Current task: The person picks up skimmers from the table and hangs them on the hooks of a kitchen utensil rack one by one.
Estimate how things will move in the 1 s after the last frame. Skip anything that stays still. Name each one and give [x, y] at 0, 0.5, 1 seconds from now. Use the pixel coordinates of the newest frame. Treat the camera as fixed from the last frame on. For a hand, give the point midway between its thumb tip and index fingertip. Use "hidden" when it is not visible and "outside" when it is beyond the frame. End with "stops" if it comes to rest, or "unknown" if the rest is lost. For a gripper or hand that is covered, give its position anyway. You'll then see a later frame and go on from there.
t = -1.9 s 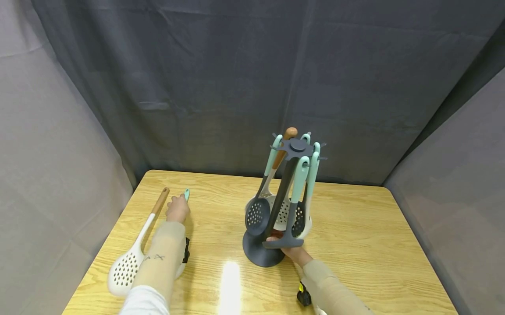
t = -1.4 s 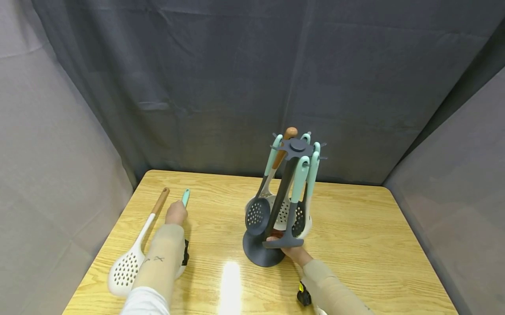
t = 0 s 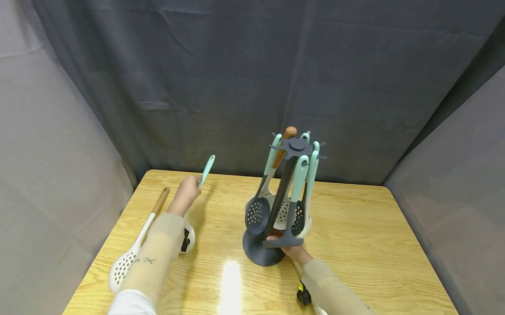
white skimmer with mint handle: [200, 185] [215, 170] [221, 165]
left hand: [210, 181] [225, 164] [232, 161]

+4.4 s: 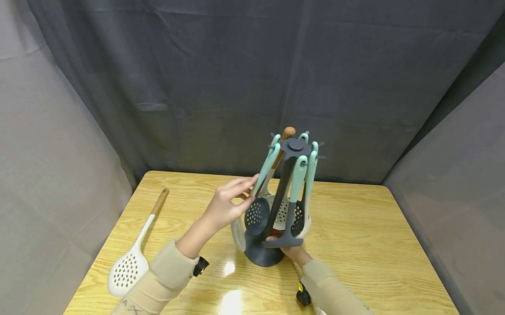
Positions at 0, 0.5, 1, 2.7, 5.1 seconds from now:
white skimmer with wooden handle: [140, 238] [140, 238] [140, 238] [140, 238] [161, 205]
left hand: [263, 186] [265, 187] [266, 187] [207, 161] [172, 207]

